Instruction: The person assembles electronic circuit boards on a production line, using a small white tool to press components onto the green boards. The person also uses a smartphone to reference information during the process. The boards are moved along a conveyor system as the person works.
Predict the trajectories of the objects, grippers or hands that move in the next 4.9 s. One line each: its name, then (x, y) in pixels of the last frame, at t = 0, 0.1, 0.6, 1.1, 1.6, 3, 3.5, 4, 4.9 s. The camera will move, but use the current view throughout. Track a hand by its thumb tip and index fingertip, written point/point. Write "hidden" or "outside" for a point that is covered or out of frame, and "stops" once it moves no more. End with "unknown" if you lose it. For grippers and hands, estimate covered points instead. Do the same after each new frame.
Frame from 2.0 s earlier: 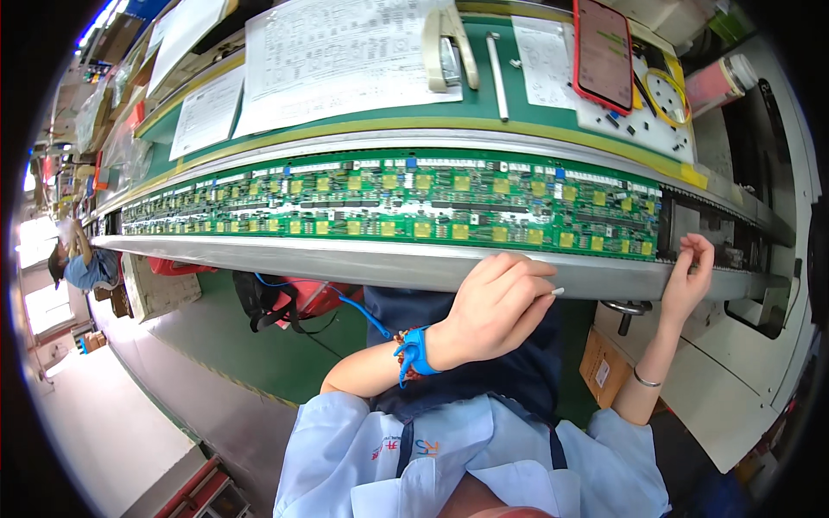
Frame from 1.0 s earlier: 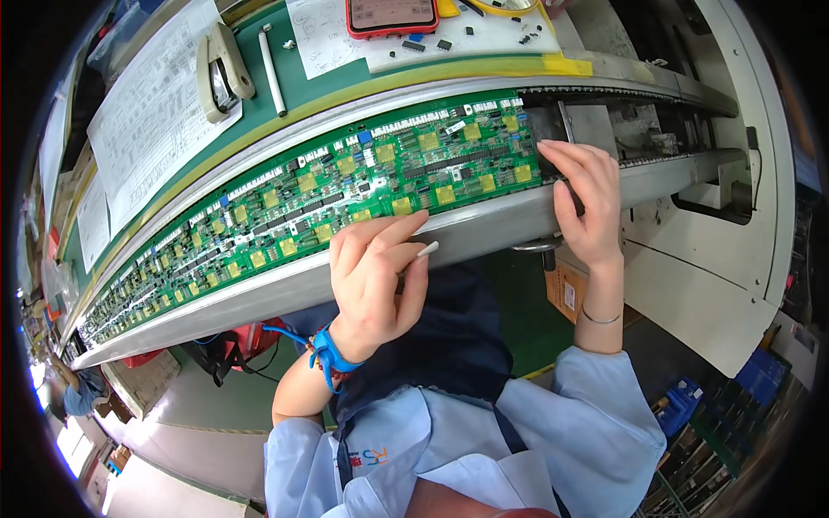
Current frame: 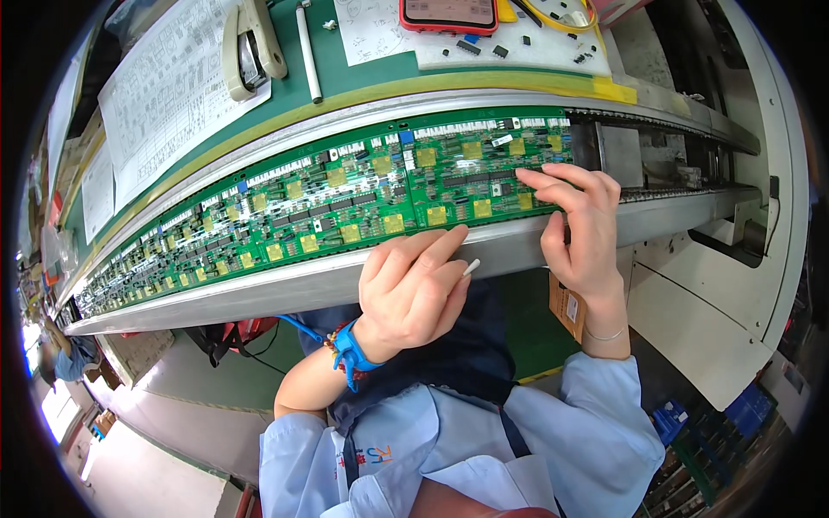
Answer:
left hand: (457, 266)/(457, 260) (457, 266)/(457, 260) (464, 274)/(461, 265) (458, 271)/(461, 266) (466, 264)/(461, 263) (465, 260)/(460, 257) (464, 262)/(461, 261) (461, 267)/(460, 264) (470, 248)/(464, 246)
right hand: (554, 215)/(540, 193) (552, 217)/(538, 195) (526, 225)/(510, 204) (521, 221)/(499, 200) (509, 177)/(505, 161) (483, 179)/(485, 168) (471, 177)/(477, 169) (475, 181)/(480, 179) (496, 179)/(493, 168)

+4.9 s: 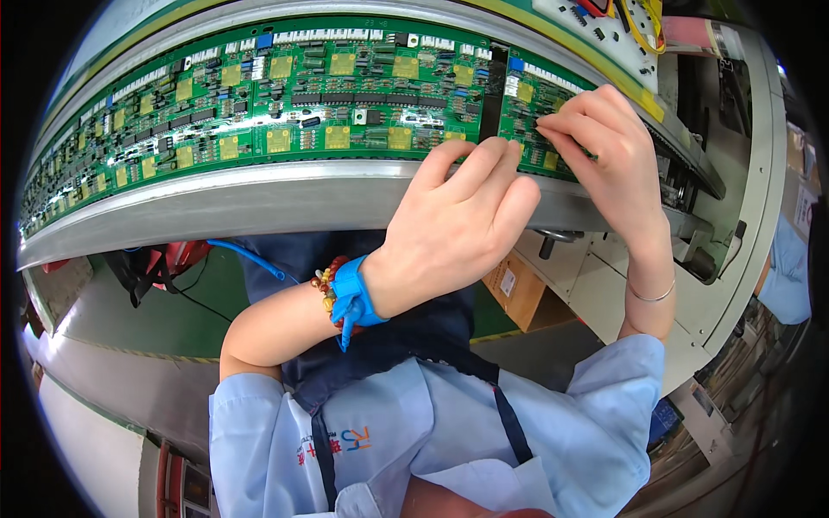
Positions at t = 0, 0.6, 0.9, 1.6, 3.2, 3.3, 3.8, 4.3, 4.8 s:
left hand: (509, 194)/(511, 190) (505, 205)/(514, 196) (507, 198)/(513, 192) (497, 191)/(498, 187) (509, 208)/(509, 192) (509, 211)/(507, 195) (512, 214)/(512, 190) stops
right hand: (552, 136)/(556, 125) (559, 138)/(558, 130) (556, 138)/(556, 131) (550, 139)/(552, 131) (621, 150)/(629, 117) (637, 155)/(648, 129) (642, 162)/(650, 145) stops

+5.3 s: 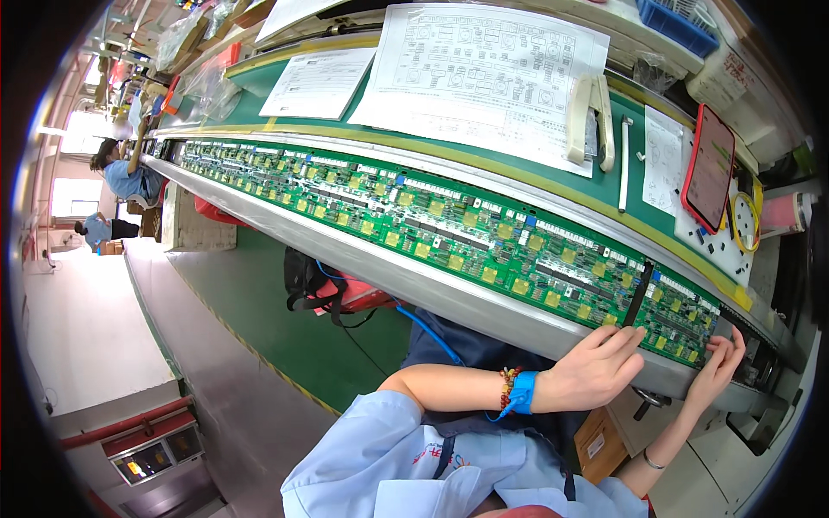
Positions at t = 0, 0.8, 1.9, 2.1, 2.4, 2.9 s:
left hand: (624, 372)/(627, 359) (623, 364)/(623, 358) (616, 350)/(619, 349) stops

